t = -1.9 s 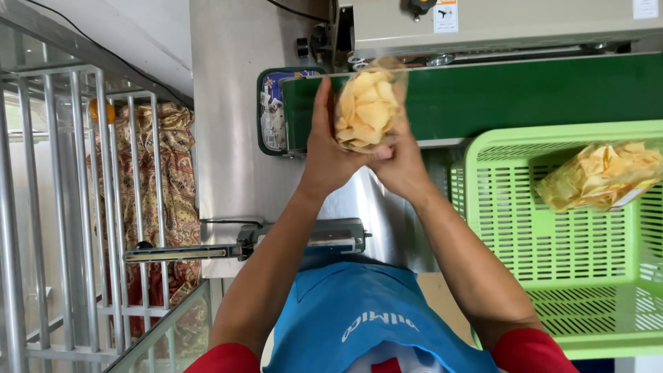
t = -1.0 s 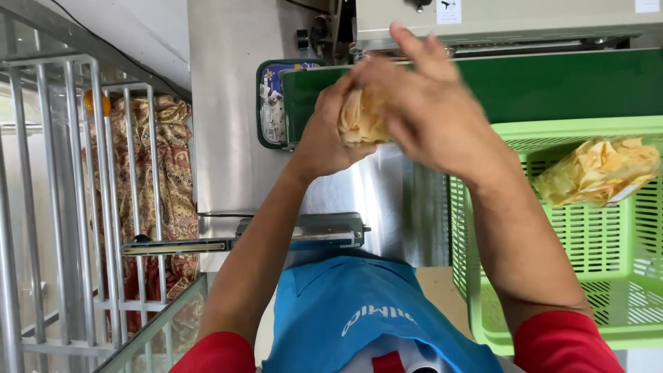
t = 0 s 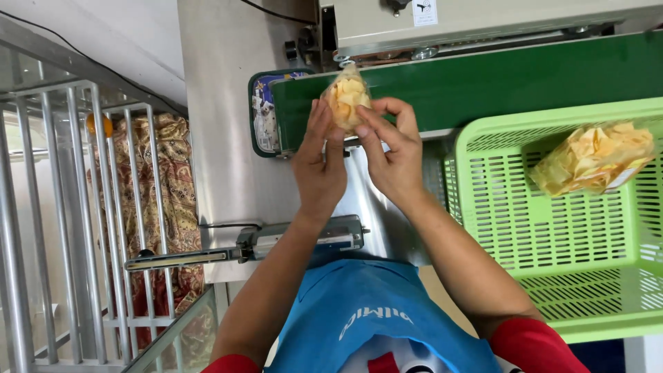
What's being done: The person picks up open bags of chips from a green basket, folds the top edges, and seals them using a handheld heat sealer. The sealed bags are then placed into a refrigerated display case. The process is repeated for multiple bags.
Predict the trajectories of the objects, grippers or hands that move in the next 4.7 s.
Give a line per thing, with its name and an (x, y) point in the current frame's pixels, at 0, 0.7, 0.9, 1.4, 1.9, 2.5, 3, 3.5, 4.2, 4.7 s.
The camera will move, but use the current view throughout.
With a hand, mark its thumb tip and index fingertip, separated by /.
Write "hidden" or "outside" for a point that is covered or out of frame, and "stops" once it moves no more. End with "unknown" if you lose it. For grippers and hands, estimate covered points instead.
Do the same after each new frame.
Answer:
clear chip bag with orange label: (347, 99) (343, 116) (346, 128) (347, 128) (348, 129) (341, 133) (352, 128) (353, 123) (362, 123) (363, 126)
left hand: (341, 132)/(328, 109) (353, 138)/(342, 138) (353, 144)/(341, 142) (349, 134)/(343, 131) (351, 134)/(346, 126) (338, 127)/(334, 99) (344, 113)/(332, 100) (356, 132)/(340, 124) (353, 116)/(356, 113) (358, 115)/(353, 119)
right hand: (363, 125)/(363, 103) (364, 136)/(364, 129) (359, 141)/(358, 135) (357, 136)/(360, 123) (352, 135)/(354, 124) (353, 142)/(356, 132) (358, 124)/(365, 114) (363, 114)/(369, 108) (374, 112)/(374, 103) (373, 109)/(371, 109)

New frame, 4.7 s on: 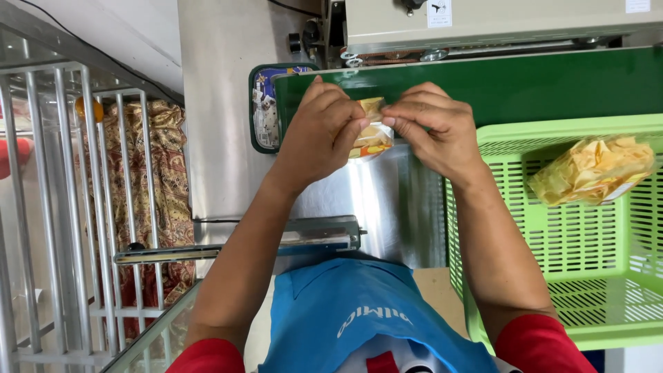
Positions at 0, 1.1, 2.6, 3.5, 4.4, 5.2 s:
clear chip bag with orange label: (371, 130) (335, 226) (318, 203) (315, 202) (316, 195) (313, 196)
blue heat sealer's hinged arm: (174, 254) (174, 254) (174, 254) (174, 254) (161, 262) (278, 260)
left hand: (366, 117)/(360, 121) (325, 196)/(324, 193) (313, 244)/(313, 242) (317, 266)/(319, 247) (316, 269)/(311, 250) (320, 273)/(321, 245)
right hand: (383, 113)/(381, 113) (352, 201)/(345, 201) (329, 253)/(322, 250) (330, 253)/(328, 250) (212, 268)/(196, 252) (316, 236)/(323, 231)

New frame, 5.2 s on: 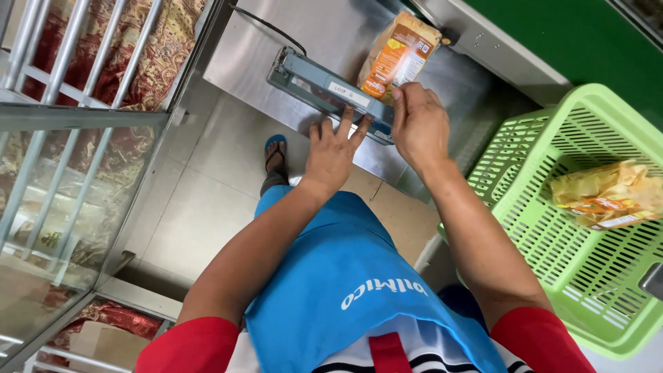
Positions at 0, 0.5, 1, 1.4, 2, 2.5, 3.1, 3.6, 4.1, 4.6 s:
blue heat sealer's hinged arm: (340, 91) (341, 87) (342, 86) (343, 88) (342, 86) (343, 86) outside (209, 17) stops
left hand: (346, 149)/(368, 119) (347, 148)/(368, 119) (347, 148)/(366, 122) (349, 149)/(367, 122) (348, 148)/(367, 121) (347, 146)/(367, 119) (338, 145)/(347, 126) (332, 137)/(353, 118) (398, 70)/(376, 31) (409, 74)/(375, 30)
right hand: (395, 90)/(397, 95) (402, 90)/(401, 93) (407, 91)/(406, 92) (407, 91)/(405, 92) (409, 90)/(406, 93) (417, 89)/(412, 92) (216, 44)/outside (367, 113)/(366, 106) (383, 125)/(383, 115) (387, 119)/(384, 115)

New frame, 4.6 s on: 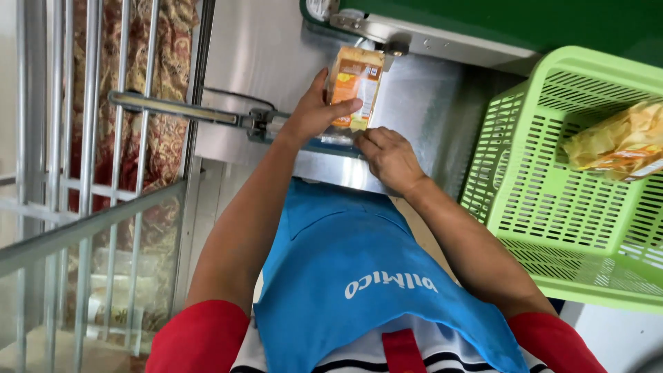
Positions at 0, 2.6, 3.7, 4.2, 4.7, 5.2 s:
clear chip bag with orange label: (613, 137) hidden (622, 126) outside outside outside
left hand: (363, 101)/(325, 66) outside (432, 139)/(434, 96) (472, 30)/outside (513, 10)/outside (503, 14)/outside
right hand: (362, 141)/(357, 139) (392, 106)/(391, 95) outside outside (451, 9)/outside outside

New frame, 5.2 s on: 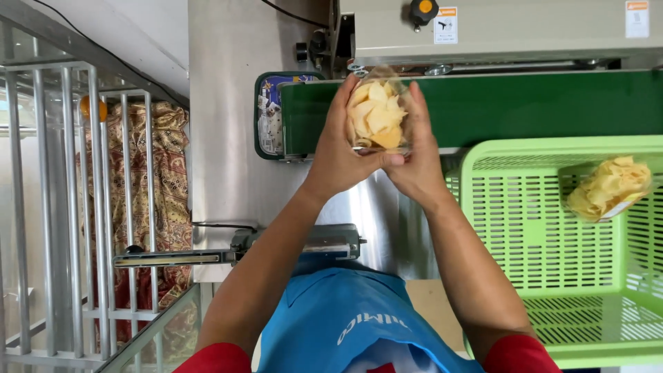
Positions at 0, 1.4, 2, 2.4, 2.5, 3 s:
clear chip bag with orange label: (377, 114) (360, 138) (359, 118) (353, 120) (352, 122) (361, 144)
left hand: (405, 166)/(350, 77) (379, 169)/(359, 101) (360, 153)/(343, 122) (347, 150)/(343, 139) (351, 152)/(347, 145) (362, 150)/(353, 141)
right hand: (364, 150)/(413, 83) (375, 130)/(376, 107) (370, 149)/(374, 129) (361, 149)/(364, 139) (362, 151)/(365, 146) (364, 149)/(369, 143)

